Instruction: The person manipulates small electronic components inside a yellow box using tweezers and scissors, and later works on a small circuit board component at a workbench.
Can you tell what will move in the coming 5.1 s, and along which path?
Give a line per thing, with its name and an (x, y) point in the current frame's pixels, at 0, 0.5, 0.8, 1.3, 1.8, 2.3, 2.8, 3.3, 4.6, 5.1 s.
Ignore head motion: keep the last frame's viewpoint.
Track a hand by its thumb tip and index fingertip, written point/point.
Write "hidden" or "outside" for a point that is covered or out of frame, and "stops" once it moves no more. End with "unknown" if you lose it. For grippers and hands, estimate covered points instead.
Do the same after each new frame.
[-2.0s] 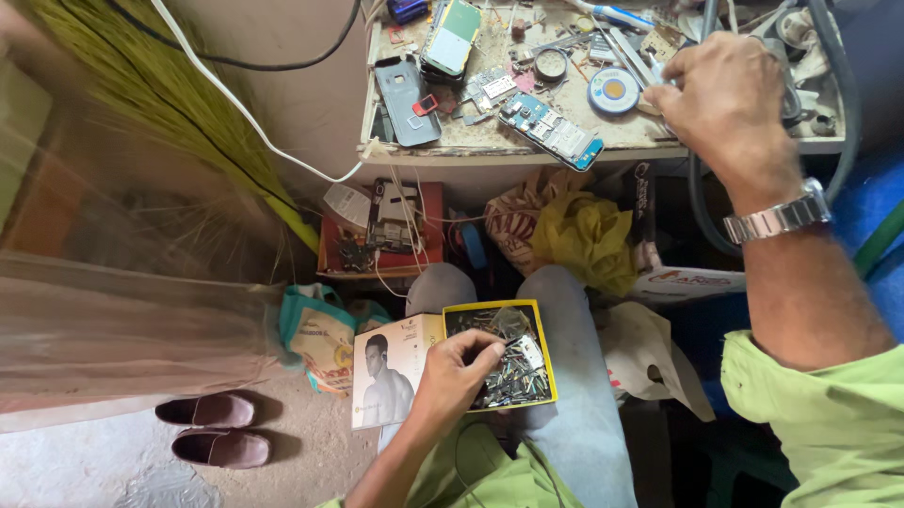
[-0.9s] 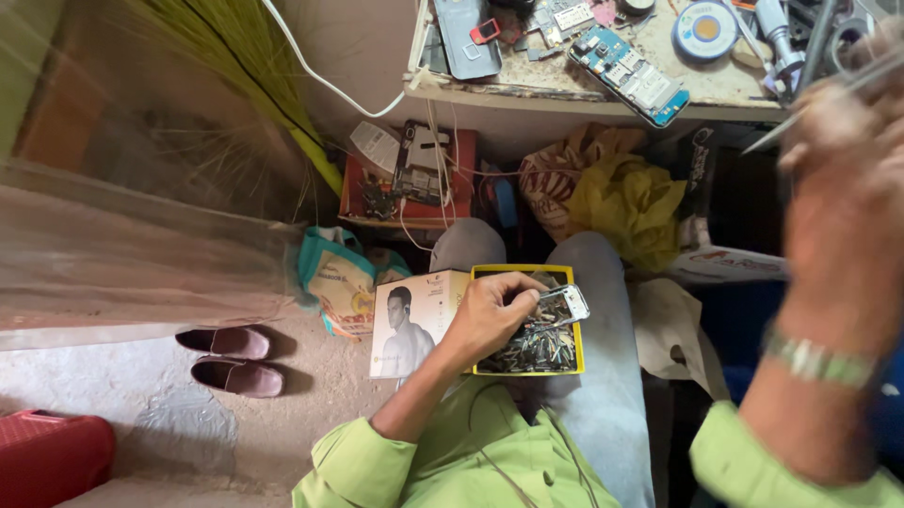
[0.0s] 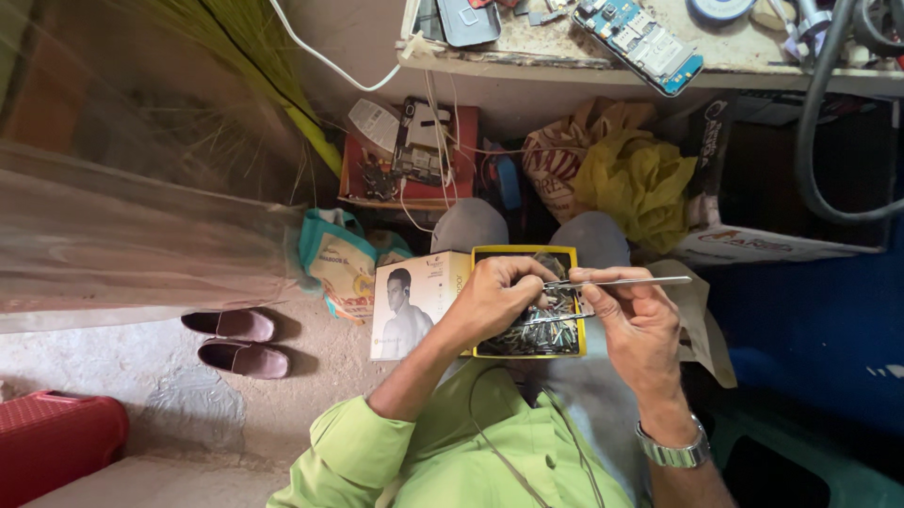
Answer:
metal tweezers: (619, 282) (620, 290) (621, 296) (620, 300) (639, 321) (650, 318) (649, 320) (648, 320) (633, 325) (631, 327)
small black and white phone frame: (564, 302) (561, 307) (562, 308) (563, 311) (565, 309) (584, 305) (588, 307) (586, 313) (568, 320) (567, 321)
left hand: (536, 283)/(553, 284) (535, 286)/(550, 288) (536, 289)/(550, 289) (543, 299)/(547, 290) (552, 303)/(543, 277) (554, 321)/(563, 288) (553, 338)/(565, 311) (553, 324)/(562, 301) (545, 316)/(550, 305) (543, 318)/(548, 307)
right hand: (588, 291)/(592, 276) (585, 294)/(591, 281) (586, 296)/(592, 285) (586, 298)/(594, 289) (594, 311)/(607, 303) (621, 321)/(635, 309) (626, 334)/(637, 316) (617, 326)/(630, 311) (592, 327)/(593, 312) (589, 327)/(592, 308)

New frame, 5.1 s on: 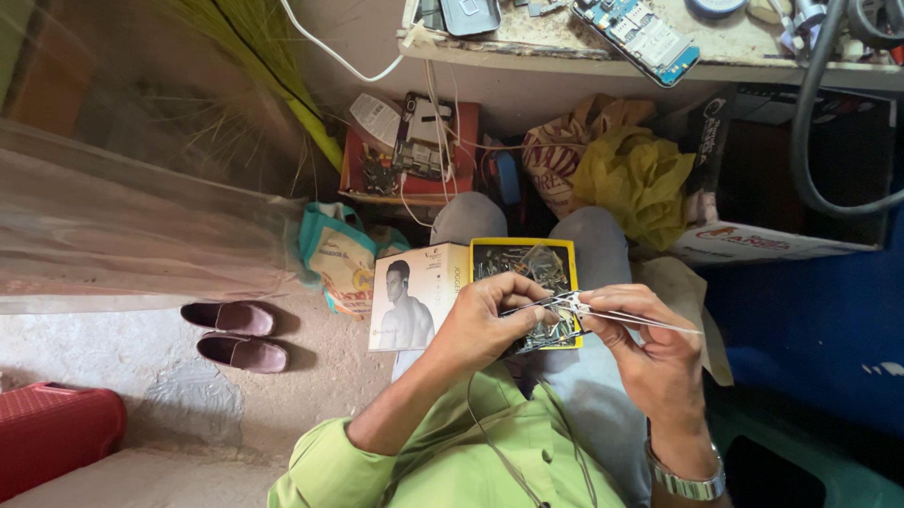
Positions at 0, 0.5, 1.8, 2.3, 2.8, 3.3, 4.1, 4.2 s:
metal tweezers: (627, 319) (624, 321) (615, 345) (609, 357) (614, 343) (617, 328) stops
right hand: (586, 320)/(588, 301) (584, 324)/(586, 309) (575, 333)/(580, 321) (578, 339)/(574, 328) (576, 332)/(581, 321) (577, 325)/(584, 308) stops

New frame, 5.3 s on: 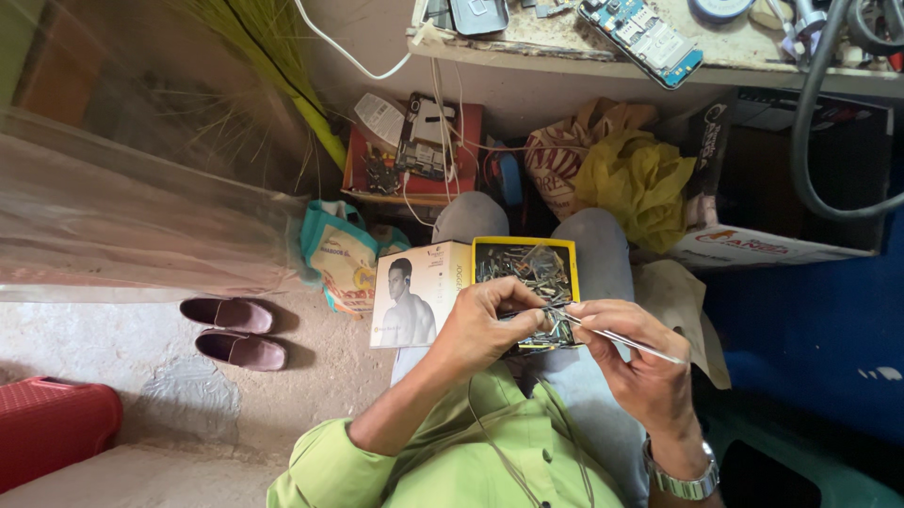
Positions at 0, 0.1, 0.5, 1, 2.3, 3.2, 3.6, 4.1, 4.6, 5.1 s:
metal tweezers: (617, 337) (617, 337) (615, 337) (615, 337) (618, 330) (615, 333) (629, 330) (646, 335) (640, 333) (619, 319)
small black and white phone frame: (555, 323) (555, 323) (555, 321) (555, 320) (553, 320) (557, 317) (553, 303) (564, 297) (559, 308) (562, 301)
left hand: (539, 318)/(541, 312) (540, 316)/(540, 313) (538, 314)/(538, 311) (537, 312)/(538, 307) (541, 319)/(539, 307) (540, 312)/(538, 306) (543, 299)/(532, 274) (551, 318)/(550, 274) (540, 299)/(539, 289) (540, 301)/(542, 294)
right hand: (580, 333)/(585, 319) (580, 334)/(586, 318) (578, 333)/(583, 320) (578, 329)/(585, 317) (578, 328)/(588, 311) (580, 328)/(586, 315) (592, 326)/(606, 310) (602, 328)/(617, 315) (596, 326)/(610, 308) (581, 315)/(591, 299)

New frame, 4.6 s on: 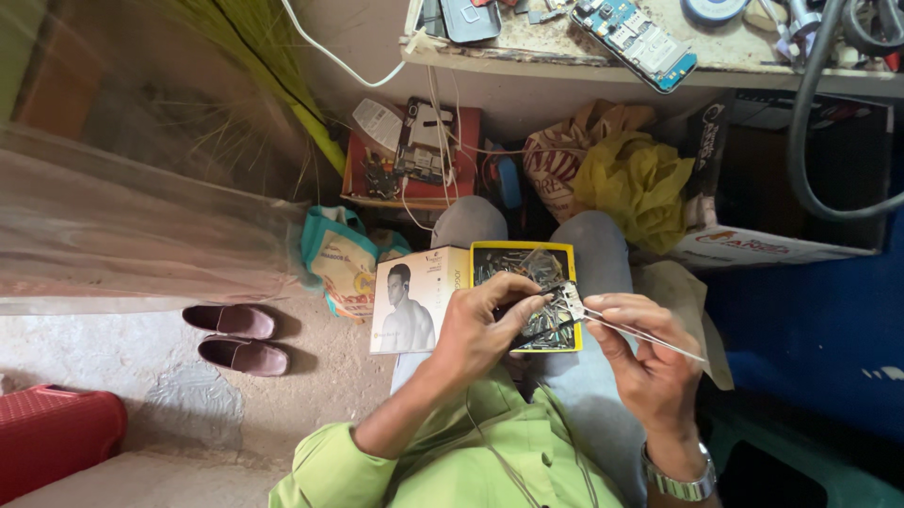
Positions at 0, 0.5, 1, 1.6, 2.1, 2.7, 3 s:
metal tweezers: (638, 334) (616, 321) (618, 314) (617, 313) (619, 312) (622, 311) (627, 308)
right hand: (594, 328)/(608, 310) (579, 317)/(588, 301) (584, 317)/(592, 298) (585, 316)/(595, 300) (587, 316)/(597, 297) (591, 313)/(601, 299) (596, 311)/(607, 294)

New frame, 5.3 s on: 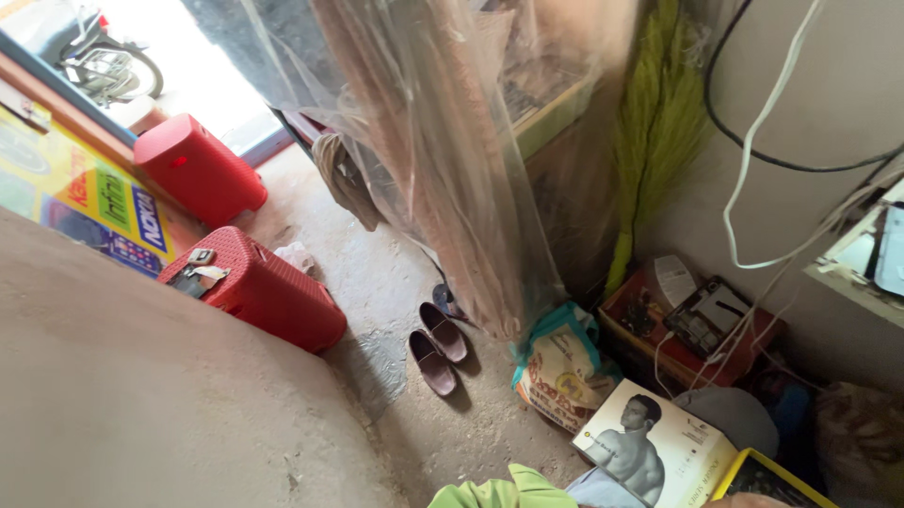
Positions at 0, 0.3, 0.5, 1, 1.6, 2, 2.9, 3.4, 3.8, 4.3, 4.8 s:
right hand: (759, 461)/(754, 461) (765, 459)/(753, 456) (792, 494)/(775, 487) outside outside outside outside outside outside outside outside

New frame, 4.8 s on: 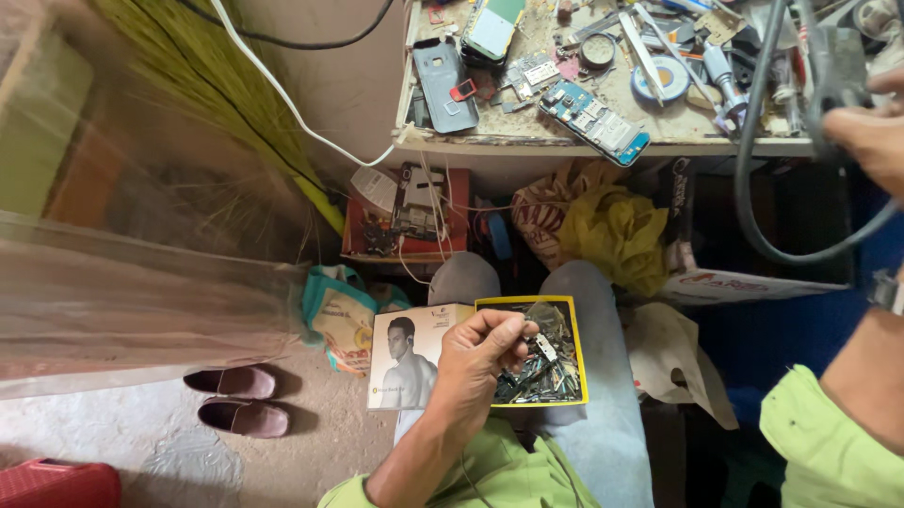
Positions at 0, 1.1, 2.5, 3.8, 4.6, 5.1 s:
small black and white phone frame: (537, 351) (564, 341) hidden hidden hidden hidden
large dark-handled scissors: (825, 78) (632, 275) (581, 376) (608, 397) (637, 408) (627, 403)
left hand: (514, 320)/(520, 325) (555, 336)/(559, 331) (557, 344)/(557, 347) (587, 364)/(587, 368) (605, 361)/(610, 367) (601, 366)/(605, 370)
right hand: (773, 135)/(823, 88) (576, 343)/(604, 287) (550, 435)/(582, 373) (565, 447)/(600, 404) (588, 451)/(619, 407) (575, 448)/(619, 405)

